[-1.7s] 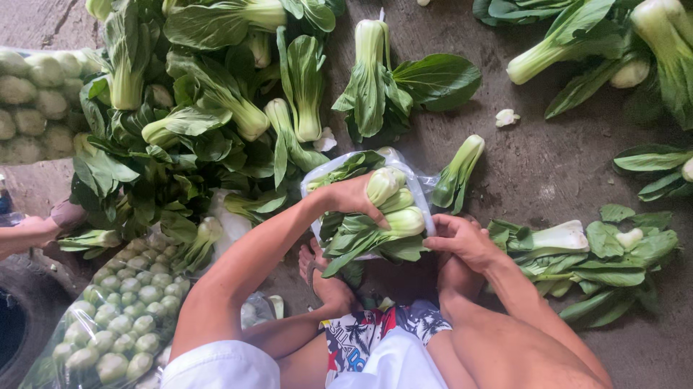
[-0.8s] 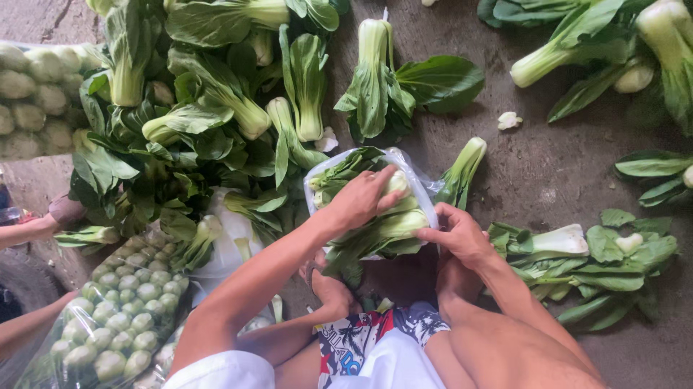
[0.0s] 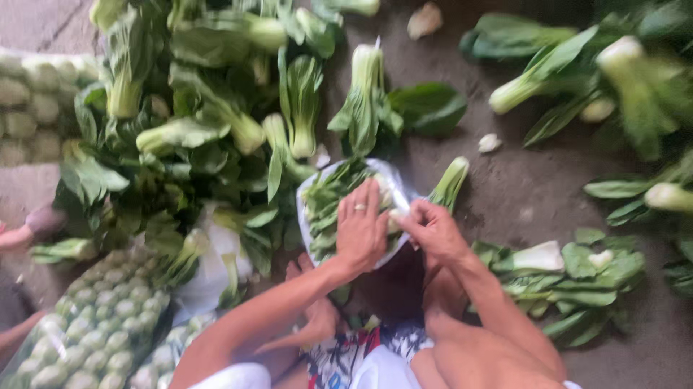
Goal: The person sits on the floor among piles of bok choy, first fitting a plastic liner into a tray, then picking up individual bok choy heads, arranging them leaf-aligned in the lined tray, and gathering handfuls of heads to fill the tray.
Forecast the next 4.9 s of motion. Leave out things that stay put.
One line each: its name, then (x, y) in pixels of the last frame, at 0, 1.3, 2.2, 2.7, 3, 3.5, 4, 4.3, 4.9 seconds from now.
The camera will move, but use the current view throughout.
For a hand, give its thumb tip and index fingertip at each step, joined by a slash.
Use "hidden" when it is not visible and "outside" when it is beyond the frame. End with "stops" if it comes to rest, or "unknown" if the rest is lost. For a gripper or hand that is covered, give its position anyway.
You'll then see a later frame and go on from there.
clear plastic bag with rolled rim: (352, 214) (359, 214) (350, 202) (350, 202) (350, 202) (362, 216) (364, 211) (363, 205) (369, 202)
pair of bok choy heads: (536, 76) (536, 76) (531, 83) (458, 118) (448, 131) (356, 132) (365, 175) (363, 173) (374, 149)
left hand: (388, 217)/(373, 184) (402, 221)/(384, 184) (405, 213)/(387, 184) (462, 124)/(465, 106) (473, 159)/(454, 112) (361, 152)/(360, 120) (373, 180)/(372, 177) (378, 172)/(373, 162) (336, 167)/(331, 158)
right hand: (399, 221)/(416, 227) (395, 175)/(399, 174) (521, 106)/(493, 80) (461, 128)/(475, 84) (484, 130)/(480, 76) (397, 161)/(397, 152) (384, 156)/(391, 158) (385, 161)/(385, 153) (387, 154)/(384, 143)

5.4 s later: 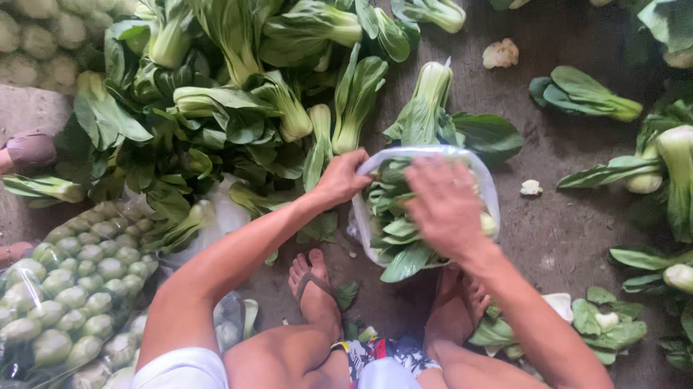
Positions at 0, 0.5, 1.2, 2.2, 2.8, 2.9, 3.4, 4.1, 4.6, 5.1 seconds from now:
clear plastic bag with rolled rim: (424, 207) (423, 209) (411, 225) (425, 215) stops
small dark-leaved bok choy: (585, 97) (585, 97) (585, 97) (585, 97) (585, 97) (585, 97) (585, 97) (577, 279) (666, 295) (628, 260)
bok choy head: (617, 175) (617, 175) (617, 175) (504, 299) (510, 317) (495, 291) (462, 265) (483, 235) (494, 238) (537, 273)
plump bok choy head: hidden hidden hidden outside (582, 347) (565, 320) (531, 278) (548, 243) (551, 236) (576, 251)
bok choy head: hidden hidden hidden (509, 223) (509, 223) (509, 223) (636, 166) (642, 311) outside (621, 301)
left hand: (379, 177)/(369, 168) (352, 208)/(350, 195) (346, 255)/(333, 250) (548, 341)/(534, 297) (554, 361)/(560, 312) (551, 344)/(550, 299) (497, 255)/(539, 244) (546, 282)/(558, 244) (547, 284)/(540, 201) (560, 321)/(551, 216)
right hand: (412, 197)/(415, 167) (506, 219)/(513, 198) (488, 254)/(496, 252) (672, 191)/outside (641, 243)/(613, 249) (590, 203)/(582, 210) (596, 154)/(634, 138) (576, 319)/(590, 259) (638, 315)/outside (575, 309)/(666, 249)

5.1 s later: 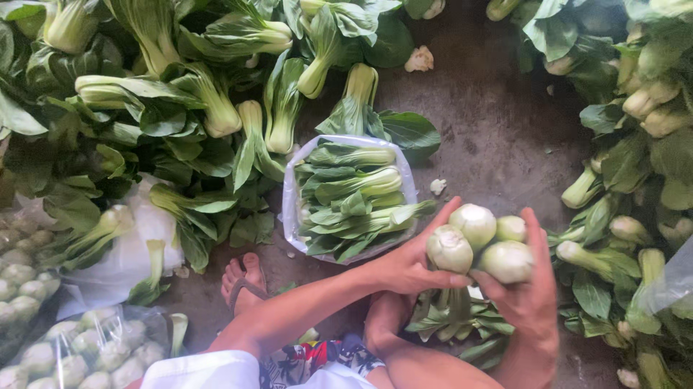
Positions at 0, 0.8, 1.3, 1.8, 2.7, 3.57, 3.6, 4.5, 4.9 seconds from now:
clear plastic bag with rolled rim: (349, 199) (349, 199) (362, 179) (351, 197) (337, 223) (342, 218) stops
small dark-leaved bok choy: (511, 229) (509, 212) (317, 206) (337, 211) (339, 244) hidden hidden hidden hidden
bok choy head: (449, 251) (483, 254) (325, 229) (333, 235) (329, 268) hidden hidden hidden hidden
plump bok choy head: (473, 225) (472, 210) (308, 207) (326, 211) (330, 244) hidden hidden hidden hidden
bok choy head: (507, 263) (515, 252) (325, 218) (340, 222) (337, 258) hidden hidden hidden hidden
pair of bok choy heads: hidden hidden hidden hidden (556, 172) (483, 135) (480, 142) (424, 296) (403, 287)
left hand: (462, 285)/(455, 198) (348, 217)/(350, 191) (308, 228)/(310, 219) (314, 259)/(321, 250) (282, 184)/(283, 181) (322, 204)/(314, 179) (336, 214)/(325, 177) (389, 301)/(384, 226) (386, 277)/(384, 222)
right hand: (477, 277)/(538, 218) (433, 261)/(483, 185) (330, 248)/(304, 192) (325, 252)/(306, 203) (408, 234)/(403, 199) (456, 143)/(477, 126) (446, 156)/(464, 136) (598, 270)/(653, 282) (574, 281)/(595, 278)

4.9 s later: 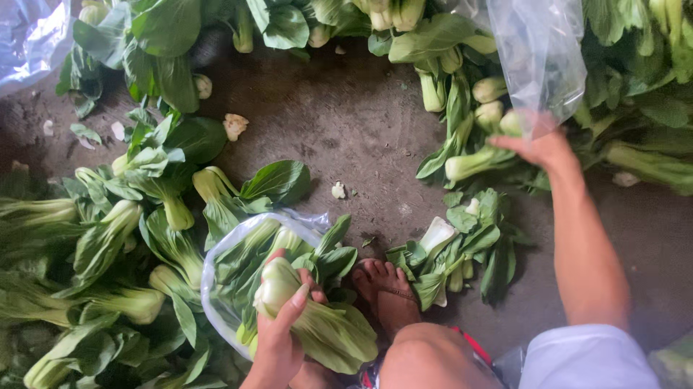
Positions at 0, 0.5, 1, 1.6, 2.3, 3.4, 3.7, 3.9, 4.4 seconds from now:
clear plastic bag with rolled rim: (271, 281) (271, 281) (271, 281) (271, 281) (271, 281) (256, 261) (261, 264) (273, 281) (256, 288)
pair of bok choy heads: (298, 305) (291, 335) (287, 288) (286, 251) (177, 207) (257, 310) stops
large leafy bok choy head: (525, 124) (289, 149) (289, 149) (289, 149) (289, 149) (289, 149) (293, 138) (97, 228) hidden
pair of small bok choy heads: (493, 117) (531, 192) (436, 168) (310, 216) (164, 164) (232, 286) stops
left hand: (305, 297)/(283, 252) (310, 335)/(291, 266) (347, 310)/(301, 245) (335, 269)/(276, 208) (167, 244)/(176, 211) (193, 254)/(201, 255) (189, 265)/(194, 262) (195, 275)/(196, 271) (197, 290)/(180, 283)
right hand: (489, 137)/(505, 117) (494, 191)/(513, 164) (419, 192)/(419, 146) (311, 234)/(312, 177) (218, 242)/(149, 159) (250, 203)/(229, 190) (290, 160)/(282, 143) (212, 221)/(182, 173) (421, 159)/(420, 130)

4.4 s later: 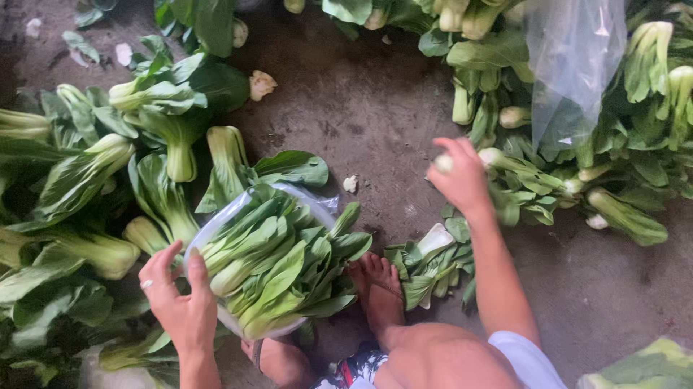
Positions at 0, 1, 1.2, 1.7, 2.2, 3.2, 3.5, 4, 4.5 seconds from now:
bunch of bok choy heads: (446, 166) (368, 269) (367, 275) (352, 298) (375, 304) (364, 302) (366, 299) (366, 299) (366, 287)
pile of loose bok choy leaves: (433, 265) (433, 265) (433, 265) (433, 265) (479, 259) (534, 321) (521, 288) stops
small bok choy head: hidden (501, 179) (501, 179) (451, 176) (411, 295) (409, 289) (411, 286) (408, 283) (388, 272)
slender bok choy head: hidden (578, 207) (578, 207) (578, 207) (578, 207) (578, 207) (571, 205) (444, 232) (430, 198)
slender bok choy head: hidden hidden hidden hidden hidden hidden (594, 198) (430, 216) (436, 230)
left hand: (200, 255)/(181, 244) (389, 323)/(327, 224) (384, 318)/(333, 226) (363, 324)/(340, 249) (384, 332)/(371, 242) (358, 336)/(364, 261) (362, 330)/(369, 257) (375, 333)/(385, 263) (372, 319)/(382, 247)
right hand: (436, 170)/(441, 144) (367, 289)/(365, 245) (394, 305)/(368, 247) (449, 167)/(477, 154) (445, 263)/(432, 258) (521, 295)/(567, 281) (571, 181)/(555, 179) (430, 235)/(457, 235) (406, 217)/(385, 197)

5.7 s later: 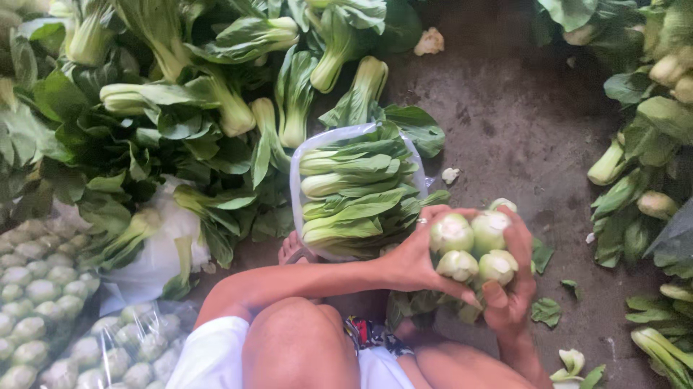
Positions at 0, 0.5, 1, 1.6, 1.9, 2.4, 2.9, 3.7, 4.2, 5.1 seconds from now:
bunch of bok choy heads: (472, 249) (517, 235) (601, 188) (407, 165) (379, 215) (392, 216) (399, 222) (387, 221) (394, 220) (394, 222)
small bok choy head: (489, 230) (548, 221) hidden hidden hidden hidden hidden hidden hidden hidden
slender bok choy head: (501, 211) (480, 177) (459, 145) (497, 233) stops
loose bok choy leaf: hidden hidden hidden hidden hidden hidden hidden (434, 235) (436, 237) (528, 221)
left hand: (467, 305)/(471, 211) (491, 297)/(515, 192) (567, 279)/(594, 121) (413, 229)/(417, 112) (371, 264)/(376, 159) (384, 261)/(386, 166) (391, 257)/(400, 175) (381, 256)/(391, 183) (390, 256)/(397, 180) (388, 255)/(396, 182)
right hand: (492, 284)/(508, 218) (523, 285)/(535, 205) (601, 238)/(565, 151) (437, 220)/(439, 183) (439, 243)/(433, 233) (410, 203)/(396, 189) (414, 219)/(412, 208) (423, 247)/(422, 231) (441, 216)/(427, 211) (548, 220)/(531, 216)

